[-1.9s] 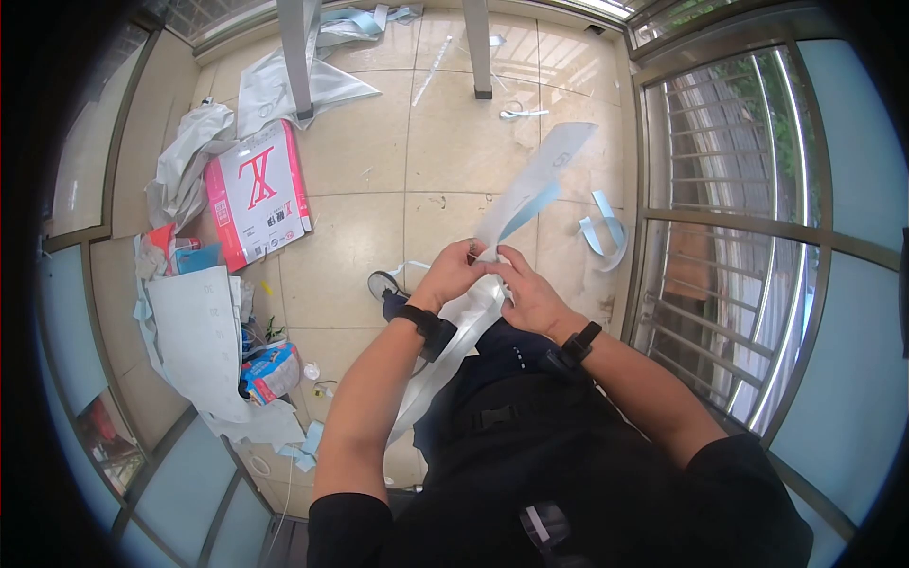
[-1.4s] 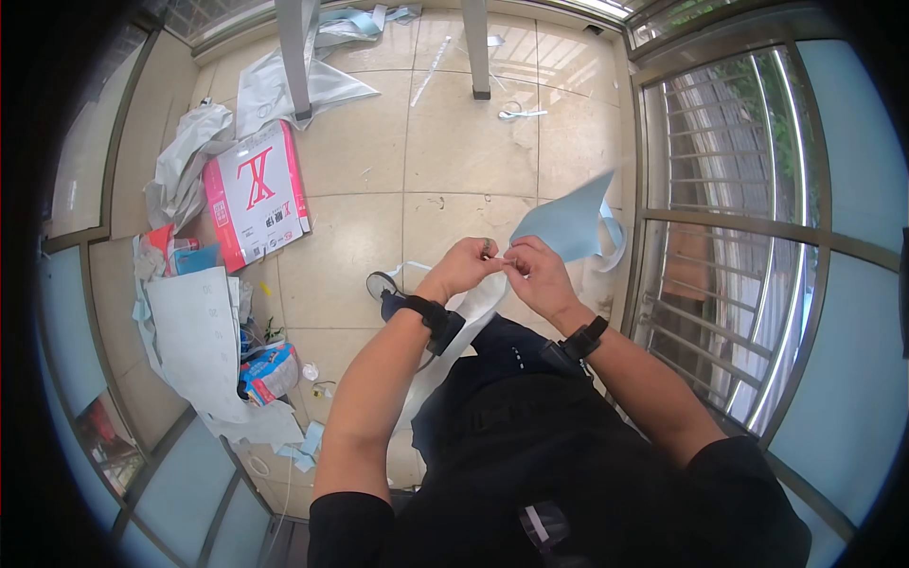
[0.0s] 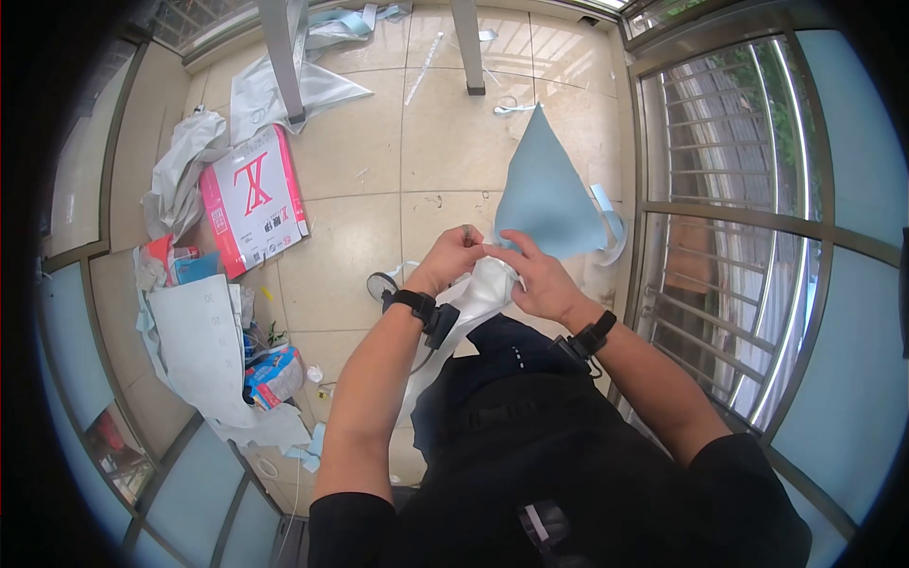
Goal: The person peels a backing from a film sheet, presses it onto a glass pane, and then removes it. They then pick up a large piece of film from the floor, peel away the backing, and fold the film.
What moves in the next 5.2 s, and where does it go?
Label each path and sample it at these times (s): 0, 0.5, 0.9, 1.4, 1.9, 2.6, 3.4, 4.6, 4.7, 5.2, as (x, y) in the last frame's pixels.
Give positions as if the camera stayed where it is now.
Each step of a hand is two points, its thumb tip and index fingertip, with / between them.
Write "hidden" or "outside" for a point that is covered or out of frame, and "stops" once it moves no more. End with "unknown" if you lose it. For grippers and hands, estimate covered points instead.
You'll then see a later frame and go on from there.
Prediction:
blue and silver window film sheet with translucent backing: (494, 270) (504, 262) (505, 263) (512, 260) (514, 256) (519, 257) (520, 254) (519, 261) (522, 260) (530, 257)
left hand: (490, 246)/(484, 249) (505, 247)/(497, 250) (505, 237)/(501, 234) (523, 237)/(519, 238) (509, 238)/(498, 243) (522, 241)/(517, 241) (520, 231)/(515, 234) (514, 239)/(508, 237) (516, 240)/(512, 237) (530, 231)/(523, 234)
right hand: (519, 281)/(500, 248) (525, 264)/(513, 244) (529, 268)/(506, 243) (538, 265)/(517, 235) (544, 268)/(529, 240) (538, 255)/(533, 241) (540, 263)/(528, 226) (548, 263)/(540, 253) (548, 265)/(537, 248) (552, 265)/(539, 227)

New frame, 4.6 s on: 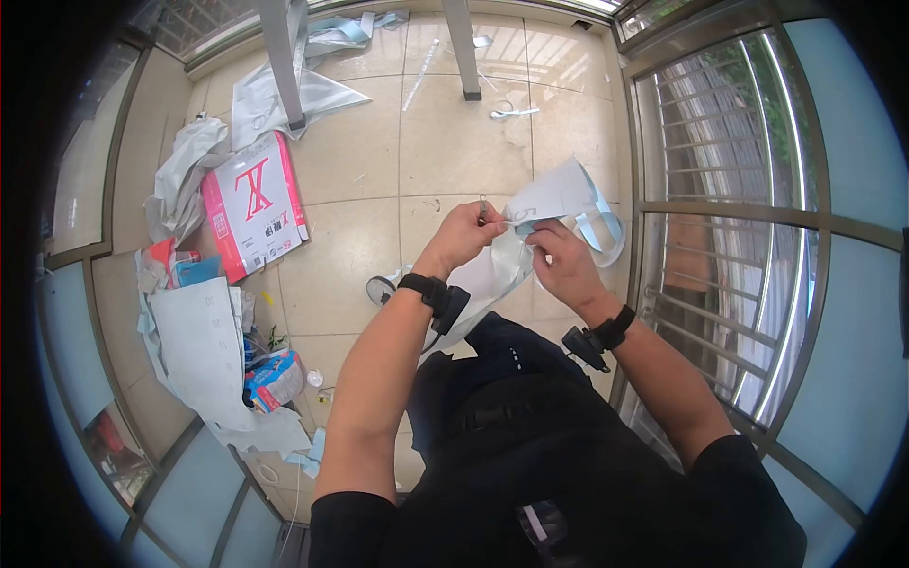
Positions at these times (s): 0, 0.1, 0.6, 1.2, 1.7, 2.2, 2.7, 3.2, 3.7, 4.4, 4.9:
blue and silver window film sheet with translucent backing: (511, 248) (513, 248) (521, 243) (520, 249) (515, 238) (527, 231) (540, 226) (549, 213) (553, 204) (556, 187) (562, 174)
left hand: (505, 228)/(500, 227) (508, 229)/(504, 227) (520, 218)/(514, 222) (526, 218)/(522, 216) (512, 205)/(514, 205) (525, 199)/(525, 199) (541, 186)/(544, 169) (540, 174)/(552, 166) (541, 163)/(557, 153) (541, 141)/(547, 137) (563, 131)/(564, 130)
right hand: (540, 249)/(531, 239) (540, 251)/(528, 234) (543, 250)/(528, 211) (539, 241)/(534, 219) (550, 231)/(534, 217) (558, 227)/(534, 205) (565, 215)/(546, 194) (576, 204)/(561, 173) (579, 191)/(561, 159) (583, 190)/(563, 159) (586, 178)/(568, 141)

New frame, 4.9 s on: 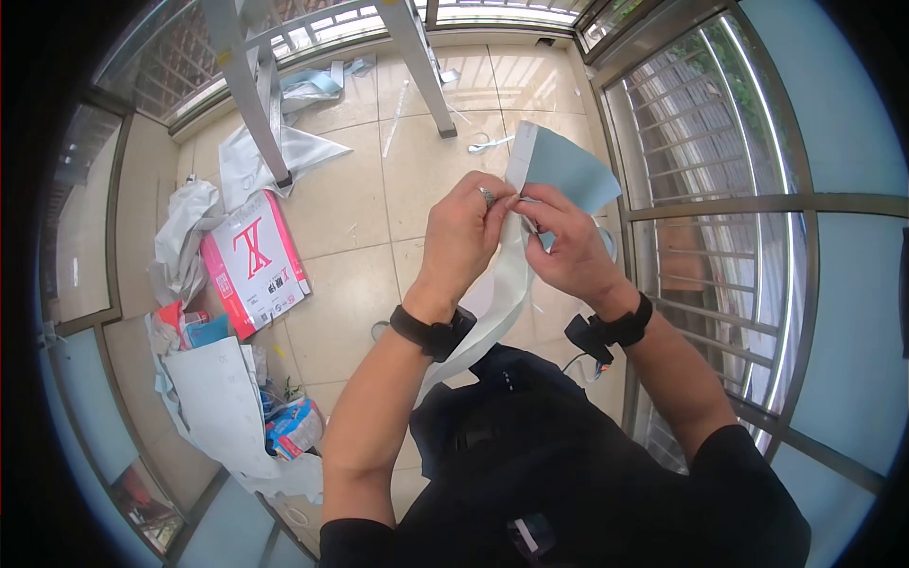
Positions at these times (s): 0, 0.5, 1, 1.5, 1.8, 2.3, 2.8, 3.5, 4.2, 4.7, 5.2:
blue and silver window film sheet with translucent backing: (513, 239) (517, 238) (526, 245) (546, 255) (551, 257) (571, 249) (579, 238) (582, 179) (611, 143) (598, 126) (582, 106)
left hand: (507, 197)/(508, 196) (513, 188)/(514, 194) (513, 196)/(514, 203) (536, 205)/(536, 214) (545, 211)/(543, 218) (571, 187)/(566, 196) (571, 181)/(571, 176) (536, 93)/(538, 100) (578, 207)/(563, 170) (552, 153)/(554, 157) (561, 107)/(555, 114)
right hand: (538, 235)/(514, 205) (534, 232)/(520, 199) (538, 241)/(533, 216) (558, 216)/(558, 215) (566, 222)/(562, 219) (589, 213)/(583, 212) (606, 192)/(603, 188) (643, 150)/(632, 157) (725, 90)/(708, 88) (727, 66)/(692, 56) (739, 80)/(702, 70)

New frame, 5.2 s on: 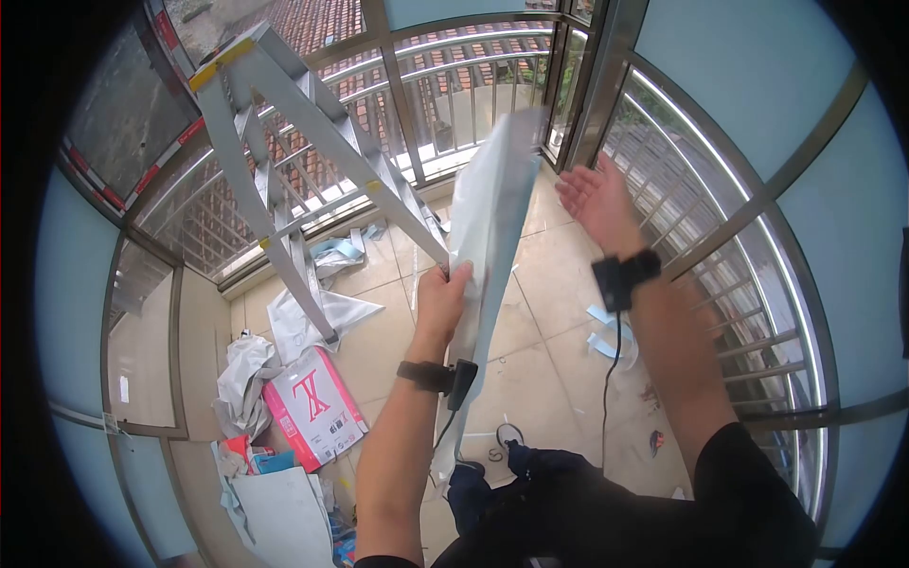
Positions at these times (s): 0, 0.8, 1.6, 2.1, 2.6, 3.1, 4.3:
blue and silver window film sheet with translucent backing: (486, 256) (504, 237) (515, 280) (508, 302) (480, 340) (445, 399) (437, 447)
left hand: (469, 264)/(473, 267) (473, 225)/(479, 227) (498, 279)/(505, 281) (493, 280)/(497, 279) (460, 321)/(465, 327) (444, 374)/(446, 379) (433, 422)/(439, 425)
right hand: (593, 164)/(567, 175) (531, 214)/(525, 233) (549, 224)/(531, 232) (524, 281)/(517, 286) (522, 292)/(508, 288) (486, 338)/(477, 347) (478, 381)/(466, 387)

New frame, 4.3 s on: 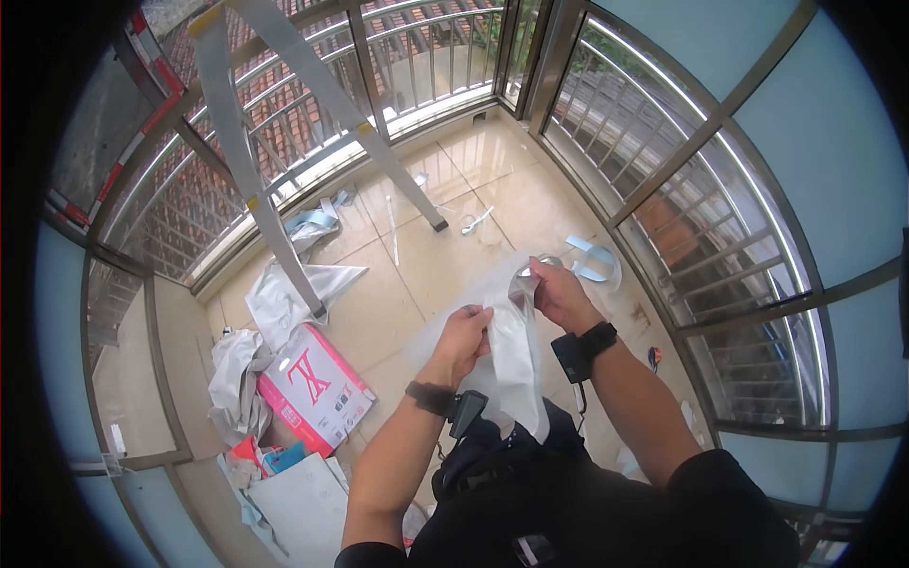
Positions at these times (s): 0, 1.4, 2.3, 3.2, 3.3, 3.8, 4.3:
blue and silver window film sheet with translucent backing: (504, 338) (485, 369) (480, 346) (430, 349) (431, 348) (420, 361) (407, 349)
left hand: (496, 310)/(500, 316) (385, 436)/(382, 423) (439, 372)/(440, 367) (404, 346)/(402, 348) (395, 347)/(395, 348) (351, 349)/(349, 354) (293, 356)/(295, 355)
right hand: (533, 258)/(522, 267) (521, 374)/(517, 372) (462, 372)/(456, 381) (439, 348)/(439, 333) (442, 345)/(443, 330) (481, 340)/(479, 326) (527, 326)/(527, 312)

